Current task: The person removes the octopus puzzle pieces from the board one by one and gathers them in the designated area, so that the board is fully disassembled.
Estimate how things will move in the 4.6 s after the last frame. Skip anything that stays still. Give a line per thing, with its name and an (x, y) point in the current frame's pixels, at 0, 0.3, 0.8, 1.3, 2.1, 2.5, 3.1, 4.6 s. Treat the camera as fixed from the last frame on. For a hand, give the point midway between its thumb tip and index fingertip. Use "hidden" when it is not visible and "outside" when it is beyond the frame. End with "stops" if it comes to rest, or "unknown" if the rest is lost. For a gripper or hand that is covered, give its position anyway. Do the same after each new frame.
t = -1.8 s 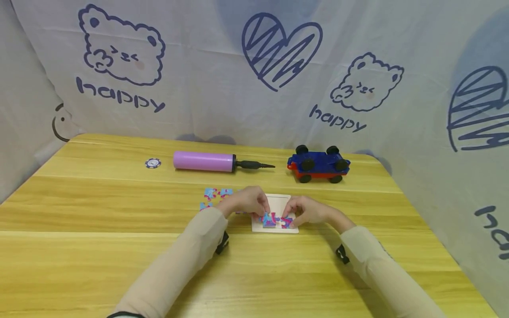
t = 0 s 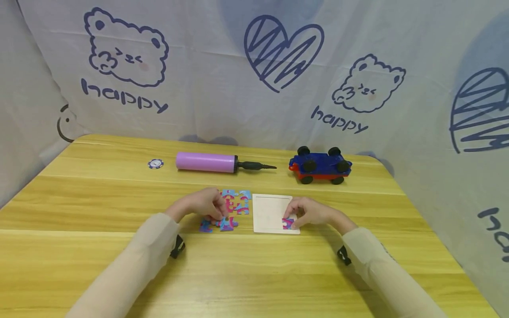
left hand: (222, 215) (221, 216) (221, 214) (230, 213) (250, 212) (262, 211) (279, 211) (281, 217)

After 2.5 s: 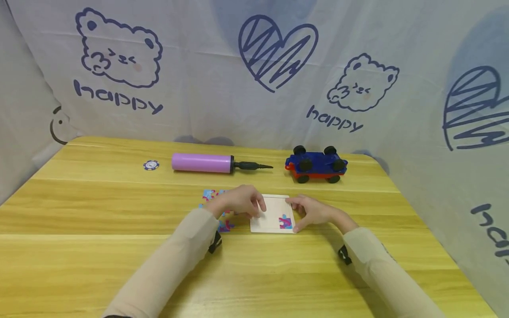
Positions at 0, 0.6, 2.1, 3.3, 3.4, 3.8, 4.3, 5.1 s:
magenta and blue puzzle corner piece: (285, 223) (285, 223) (285, 223) (287, 222) (287, 222) (280, 221) (270, 219) (250, 218)
left hand: (259, 211) (275, 211) (277, 216) (280, 213) (280, 213) (277, 213) (267, 210) (249, 208)

